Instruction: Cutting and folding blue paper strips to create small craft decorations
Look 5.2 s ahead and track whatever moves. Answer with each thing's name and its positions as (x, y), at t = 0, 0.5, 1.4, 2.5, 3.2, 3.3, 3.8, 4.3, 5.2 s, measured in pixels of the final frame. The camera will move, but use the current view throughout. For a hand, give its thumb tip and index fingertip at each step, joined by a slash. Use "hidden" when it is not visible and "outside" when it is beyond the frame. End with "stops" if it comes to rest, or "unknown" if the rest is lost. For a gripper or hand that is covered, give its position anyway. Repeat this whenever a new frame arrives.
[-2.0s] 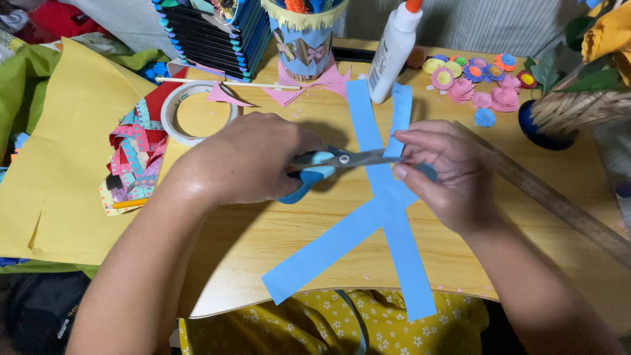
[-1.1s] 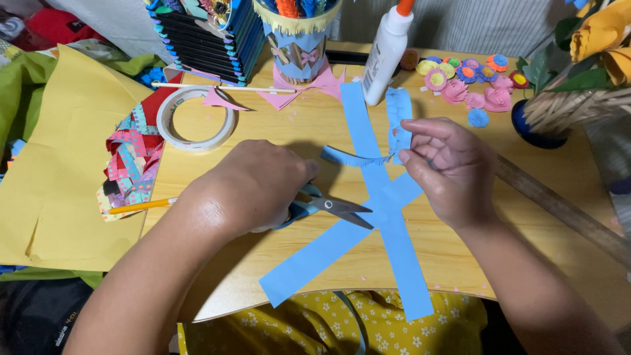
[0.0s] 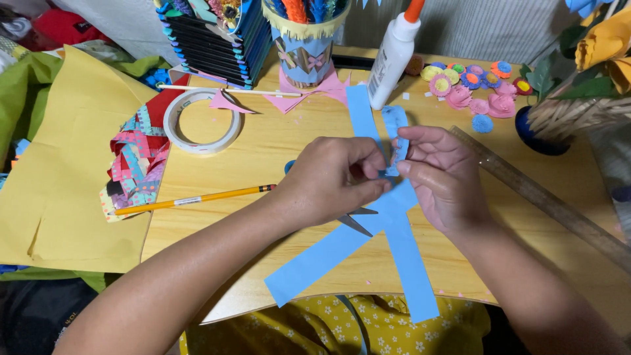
fringed blue paper strip: (394, 165) (383, 154) (381, 152) (375, 161) (377, 161) (377, 161) (379, 161) (386, 165) (366, 129)
left hand: (380, 185)/(378, 176) (376, 166)/(393, 121) (373, 159)/(365, 169) (377, 163)/(377, 161) (377, 163)/(370, 171) (376, 162)/(370, 171) (378, 163)/(367, 169) (374, 153)/(371, 165) (350, 137)/(359, 124)
right hand: (398, 168)/(403, 133) (403, 173)/(398, 142) (398, 154)/(399, 142) (387, 168)/(396, 159) (388, 166)/(392, 151) (388, 167)/(392, 157) (404, 152)/(393, 151) (381, 170)/(383, 168) (423, 134)/(425, 125)

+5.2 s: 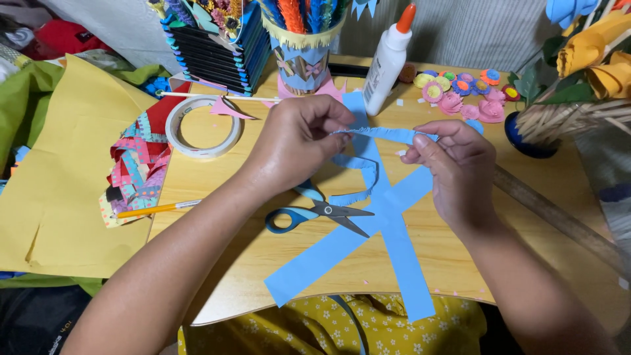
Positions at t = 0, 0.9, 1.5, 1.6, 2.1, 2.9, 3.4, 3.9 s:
fringed blue paper strip: (363, 132) (359, 134) (364, 154) (369, 162) (378, 164) (377, 153) (380, 164) (379, 169)
left hand: (347, 140)/(356, 128) (351, 144)/(366, 116) (360, 147)/(375, 130) (366, 154)/(381, 139) (369, 180)/(378, 153) (372, 157)/(373, 164) (370, 162)/(369, 161) (378, 181)/(378, 161)
right hand: (417, 137)/(419, 129) (435, 120)/(438, 117) (391, 161)/(393, 118) (371, 175)/(375, 146) (393, 154)/(393, 153) (388, 158)/(389, 157) (408, 154)/(394, 141) (398, 165)/(398, 143)

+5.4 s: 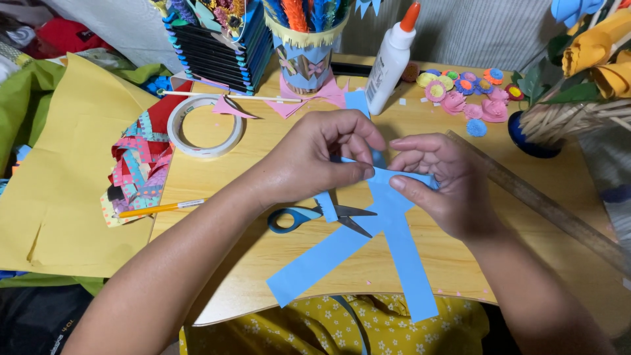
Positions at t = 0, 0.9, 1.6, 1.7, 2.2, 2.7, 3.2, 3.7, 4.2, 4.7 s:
fringed blue paper strip: (383, 175) (381, 171) (374, 166) (374, 166) (372, 165) (372, 153) (352, 130) (291, 137) (296, 133) (293, 138)
left hand: (369, 172)/(383, 149) (361, 173)/(378, 149) (353, 162)/(370, 139) (350, 167)/(370, 139) (348, 169)/(368, 140) (337, 156)/(349, 126) (278, 99)/(285, 92) (376, 188)/(385, 163) (361, 169)/(361, 170) (378, 165)/(378, 161)
right hand: (391, 180)/(393, 145) (403, 173)/(402, 145) (403, 165)/(406, 139) (403, 164)/(407, 139) (405, 163)/(407, 140) (416, 152)/(422, 131) (422, 146)/(426, 123) (410, 147)/(411, 129) (404, 158)/(402, 150) (408, 147)/(401, 148)

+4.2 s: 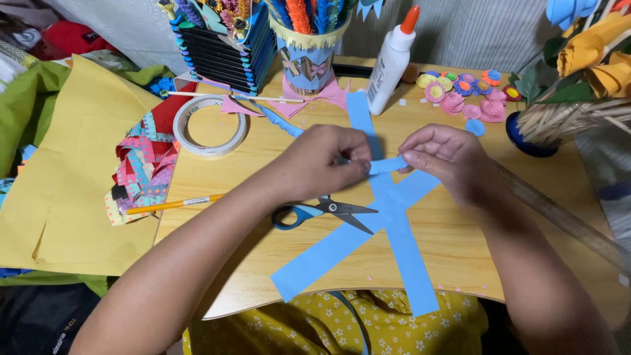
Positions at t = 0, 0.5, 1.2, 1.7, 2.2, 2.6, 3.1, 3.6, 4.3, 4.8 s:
left hand: (363, 168)/(362, 169) (379, 163)/(379, 159) (376, 164)/(373, 161) (375, 161)/(371, 166) (377, 162)/(367, 168) (377, 162)/(369, 168) (381, 160)/(375, 162) (384, 163)/(376, 164) (377, 162)/(375, 160) (378, 162)/(375, 162)
right hand: (405, 157)/(403, 149) (408, 146)/(401, 147) (388, 164)/(388, 159) (394, 166)/(390, 158) (387, 172)/(388, 163) (390, 166)/(389, 161) (392, 165)/(392, 160) (395, 161)/(395, 159) (394, 162)/(391, 158) (391, 167)/(392, 160)

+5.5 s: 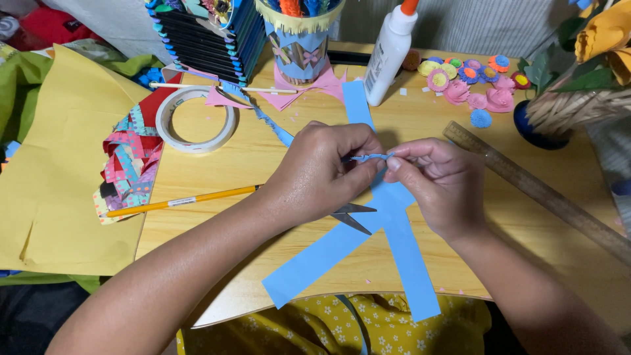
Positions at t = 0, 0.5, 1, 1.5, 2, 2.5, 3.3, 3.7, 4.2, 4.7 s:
fringed blue paper strip: (285, 136) (285, 136) (285, 136) (285, 138) (285, 137) (284, 136) (284, 138) (349, 138) (354, 181) (340, 231)
left hand: (376, 162)/(373, 166) (372, 160)/(372, 162) (372, 161)/(371, 161) (373, 163)/(376, 162) (373, 162)/(372, 162) (372, 156)/(373, 155) (375, 161)/(370, 157) (366, 150)/(364, 137) (359, 202)/(374, 180) (376, 152)/(382, 143)
right hand: (390, 160)/(395, 152) (390, 168)/(392, 159) (389, 166)/(393, 158) (387, 163)/(393, 155) (391, 162)/(397, 157) (396, 158)/(395, 156) (387, 170)/(390, 167) (401, 140)/(404, 139) (445, 117)/(446, 118) (385, 150)/(390, 141)

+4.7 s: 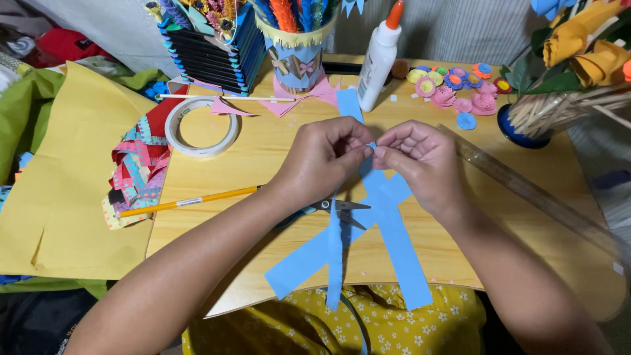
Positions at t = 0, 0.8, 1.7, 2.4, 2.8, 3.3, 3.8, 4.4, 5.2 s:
fringed blue paper strip: (336, 227) (367, 221) stops

